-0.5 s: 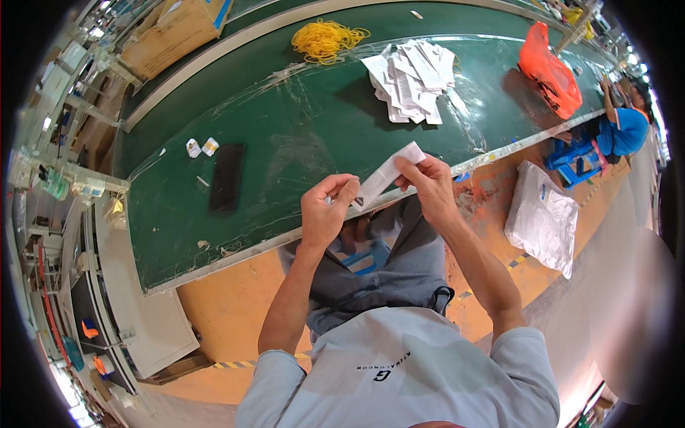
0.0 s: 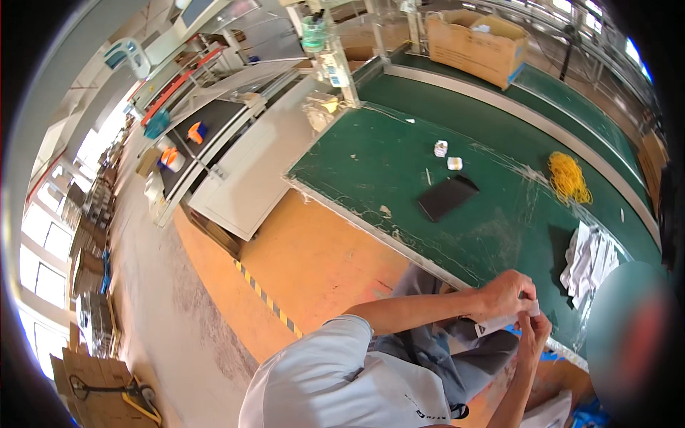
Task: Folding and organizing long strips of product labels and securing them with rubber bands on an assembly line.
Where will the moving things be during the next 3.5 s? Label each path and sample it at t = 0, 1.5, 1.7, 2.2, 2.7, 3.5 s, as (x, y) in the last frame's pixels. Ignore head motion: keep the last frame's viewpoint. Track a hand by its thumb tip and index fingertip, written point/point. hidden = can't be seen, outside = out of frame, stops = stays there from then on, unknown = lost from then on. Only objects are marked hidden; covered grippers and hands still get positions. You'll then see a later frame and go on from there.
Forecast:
folded white label strip: (506, 319) (533, 306) (530, 306) (520, 298) (522, 299) (533, 292)
left hand: (532, 307)/(528, 302) (494, 316)/(491, 312) (499, 298)/(496, 294) (492, 310)/(493, 307) (495, 312)/(491, 316) (493, 295)/(496, 288)
right hand: (524, 309)/(519, 315) (551, 297)/(545, 305) (548, 298)/(542, 304) (534, 296)/(530, 300) (508, 300)/(500, 301) (545, 295)/(542, 288)

